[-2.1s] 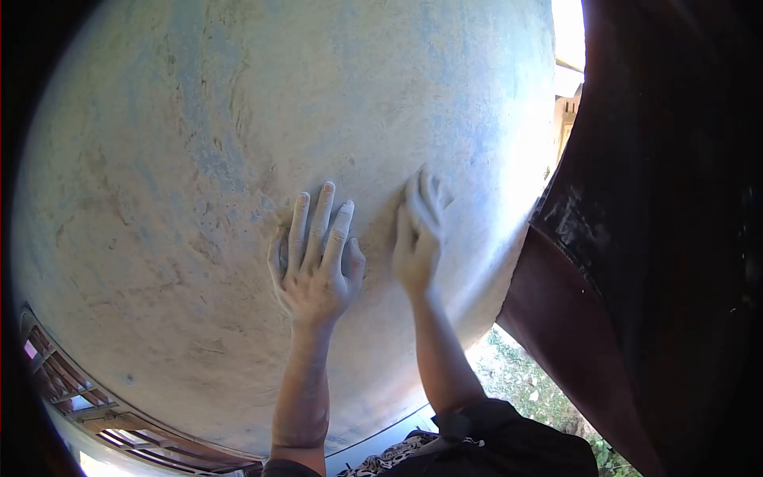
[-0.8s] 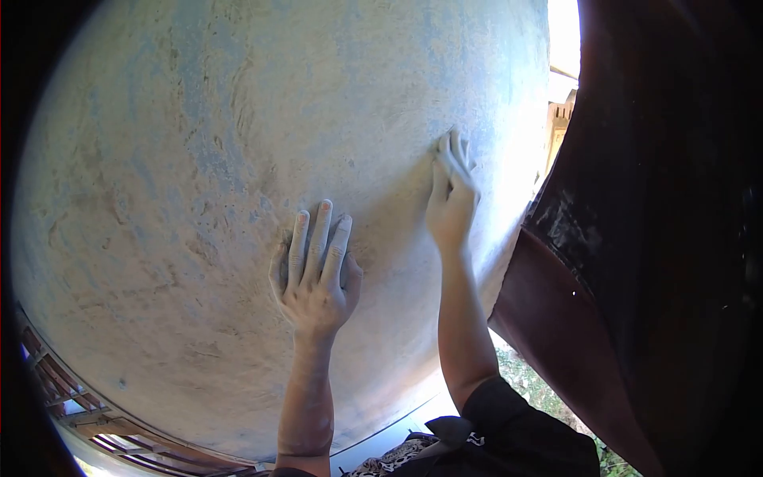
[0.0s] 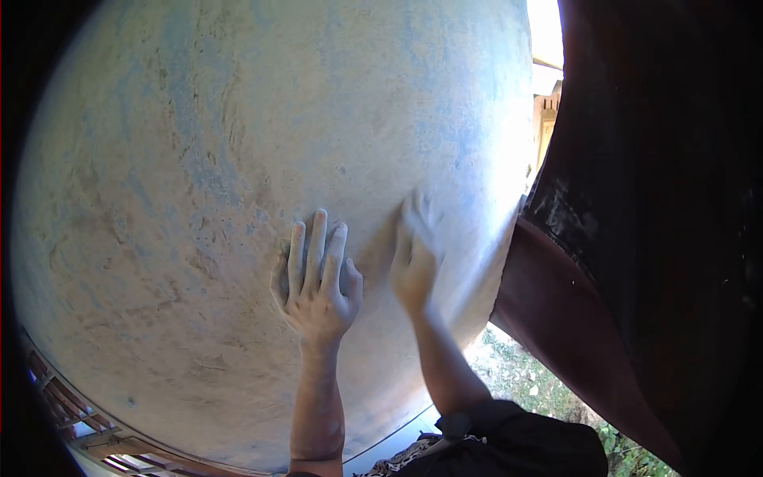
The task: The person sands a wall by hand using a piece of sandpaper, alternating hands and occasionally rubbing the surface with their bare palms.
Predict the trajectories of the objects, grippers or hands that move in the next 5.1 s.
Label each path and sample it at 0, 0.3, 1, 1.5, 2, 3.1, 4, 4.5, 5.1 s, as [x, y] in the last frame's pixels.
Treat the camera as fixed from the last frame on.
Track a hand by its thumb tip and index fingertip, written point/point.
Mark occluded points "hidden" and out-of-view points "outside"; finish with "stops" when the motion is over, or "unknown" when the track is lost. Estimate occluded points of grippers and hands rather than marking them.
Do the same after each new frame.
folded piece of sandpaper: [417, 211] [440, 161] [440, 160] [439, 148] [435, 146] [422, 180] [464, 136] [462, 159] [467, 145]
left hand: [338, 259]/[339, 229] [340, 263]/[338, 235] [346, 262]/[343, 233] [347, 262]/[345, 235] [345, 267]/[344, 241] [337, 283]/[345, 254] [325, 194]/[345, 142] [316, 195]/[334, 145] [332, 190]/[353, 143]
right hand: [406, 224]/[409, 200] [426, 171]/[430, 148] [429, 174]/[431, 147] [422, 168]/[420, 141] [425, 163]/[425, 141] [404, 197]/[412, 170] [438, 128]/[453, 102] [432, 149]/[452, 124] [441, 134]/[460, 111]

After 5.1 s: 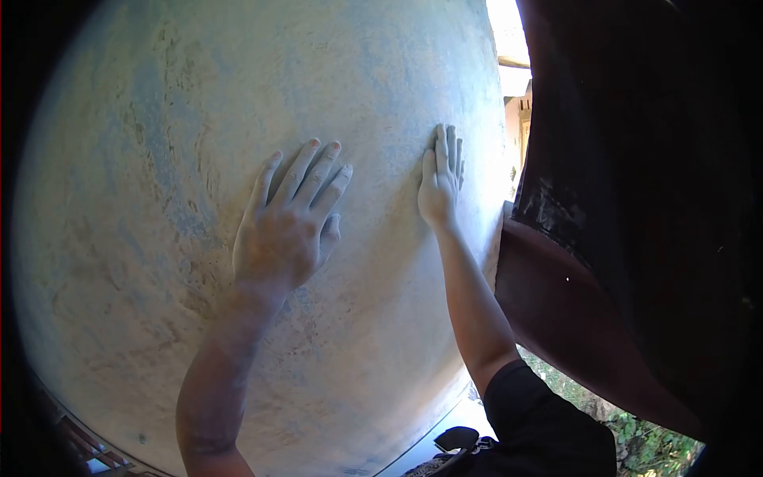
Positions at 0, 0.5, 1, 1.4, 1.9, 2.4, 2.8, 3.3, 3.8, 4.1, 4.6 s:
folded piece of sandpaper: [453, 159] [452, 195] [437, 282] [451, 353] [474, 365] [478, 359] [466, 336] [424, 288] [428, 288] [469, 256] [476, 257]
left hand: [331, 216]/[347, 167] [339, 245]/[352, 204] [390, 331]/[399, 302] [438, 352]/[441, 345] [463, 360]/[462, 360] [469, 358]/[467, 355] [443, 345]/[442, 328] [388, 329]/[380, 293] [386, 321]/[376, 294] [389, 319]/[375, 294] [391, 328]/[384, 299]
right hand: [427, 151]/[442, 126] [420, 197]/[435, 167] [427, 289]/[429, 269] [462, 340]/[454, 347] [476, 360]/[473, 367] [479, 351]/[475, 355] [472, 328]/[462, 326] [404, 308]/[411, 277] [410, 300]/[412, 273] [457, 256]/[470, 237] [469, 251]/[480, 235]

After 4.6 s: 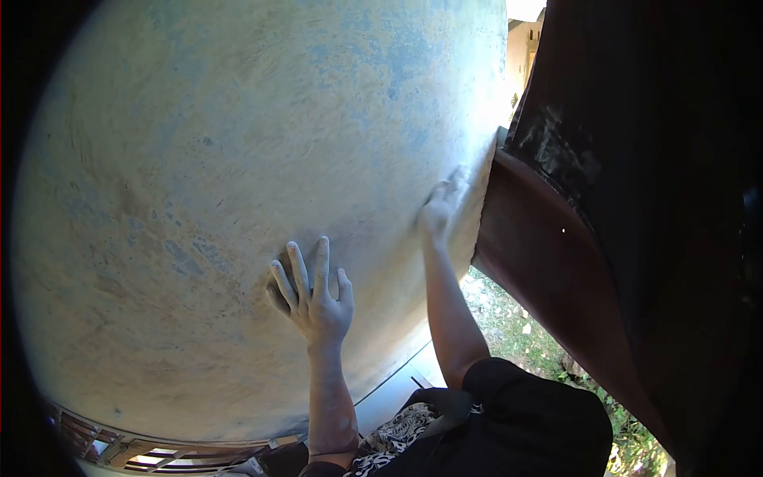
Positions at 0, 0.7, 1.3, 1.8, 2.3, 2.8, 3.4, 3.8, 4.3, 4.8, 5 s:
folded piece of sandpaper: [451, 188] [406, 217] [453, 189] [442, 194] [439, 193] [445, 183] [428, 194] [428, 207] [430, 197] [414, 206] [423, 194]
right hand: [443, 180]/[460, 162] [391, 227]/[397, 196] [437, 189]/[442, 167] [432, 196]/[437, 174] [431, 191]/[436, 172] [435, 191]/[438, 171] [422, 207]/[425, 180] [424, 216]/[426, 192] [425, 196]/[431, 181] [408, 217]/[409, 196] [415, 204]/[416, 183]

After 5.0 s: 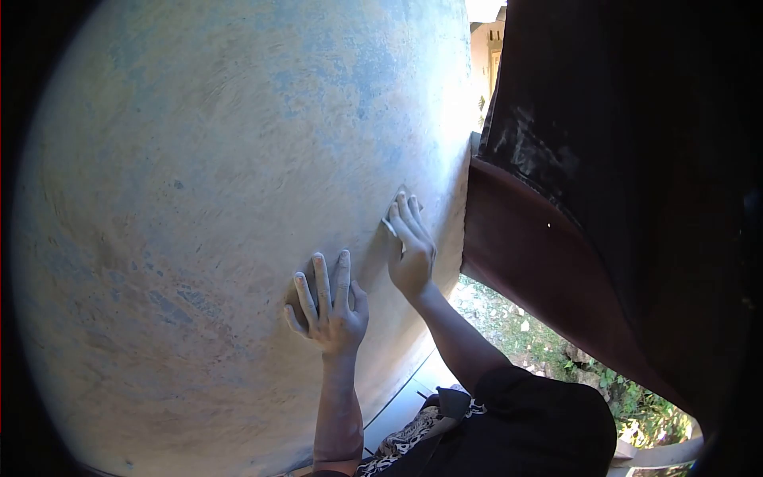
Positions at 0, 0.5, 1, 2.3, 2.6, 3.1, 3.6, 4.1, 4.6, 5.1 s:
folded piece of sandpaper: [402, 215] [382, 241] [374, 238] [296, 306] [284, 302] [238, 296] [242, 304] [264, 312] [258, 322] [219, 252]
left hand: [346, 281]/[342, 255] [343, 297]/[331, 270] unknown
right hand: [394, 226]/[394, 205] [378, 251]/[367, 233] [358, 251]/[350, 228] [294, 320]/[278, 295] [267, 323]/[254, 301] [221, 313]/[208, 284] [227, 317]/[212, 288] [252, 326]/[239, 299] [251, 342]/[234, 316] [214, 279]/[198, 241]

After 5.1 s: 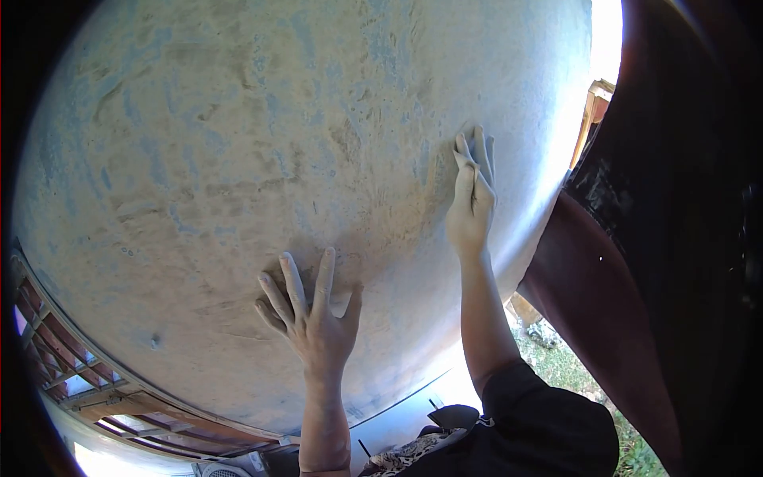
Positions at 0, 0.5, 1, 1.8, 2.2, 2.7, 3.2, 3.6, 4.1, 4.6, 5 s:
folded piece of sandpaper: [473, 153] [447, 198] [467, 177] [460, 189] [457, 193] [453, 205] [443, 195] [435, 179] [457, 150] [441, 184] [450, 191]
right hand: [456, 167]/[454, 141] [429, 209]/[427, 184] [447, 189]/[448, 168] [440, 202]/[446, 180] [436, 205]/[438, 186] [437, 210]/[433, 195] [437, 217]/[425, 198] [438, 209]/[422, 188] [496, 127]/[496, 85] stops

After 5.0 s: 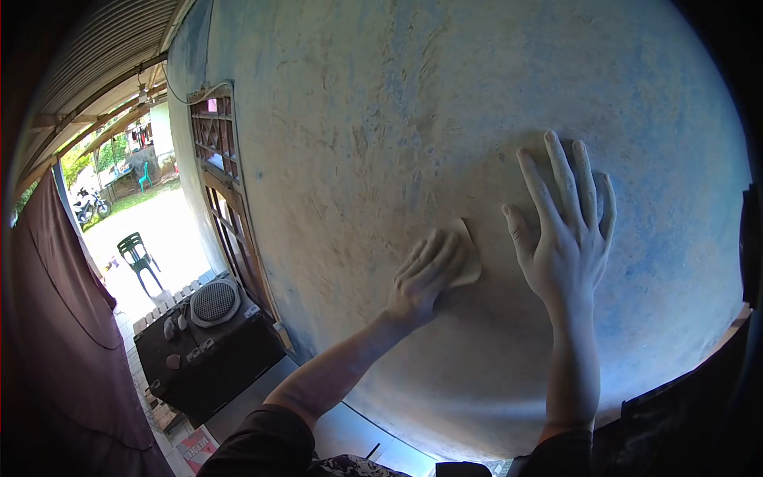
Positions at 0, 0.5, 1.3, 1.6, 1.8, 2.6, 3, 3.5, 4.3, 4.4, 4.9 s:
folded piece of sandpaper: [454, 254] [449, 266] [420, 213] [369, 197] [471, 235] [382, 178] [347, 181] [414, 109] [404, 126] [390, 125] [386, 147]
left hand: [446, 271]/[458, 247] [437, 279]/[455, 263] [424, 236]/[424, 209] [378, 220]/[373, 195] [462, 255]/[474, 228] [399, 199]/[384, 172] [377, 201]/[366, 177] [438, 137]/[435, 92] [401, 132]/[416, 94] [387, 142]/[407, 111] [398, 155]/[398, 118]
right hand: [513, 209]/[525, 156] [517, 221]/[529, 170] [516, 223]/[529, 178] [511, 234]/[522, 184] [513, 234]/[523, 185] [511, 241]/[518, 197] [513, 240]/[518, 198] [512, 237]/[517, 197] [501, 128]/[511, 73] [502, 128]/[511, 75] [507, 134]/[513, 79]

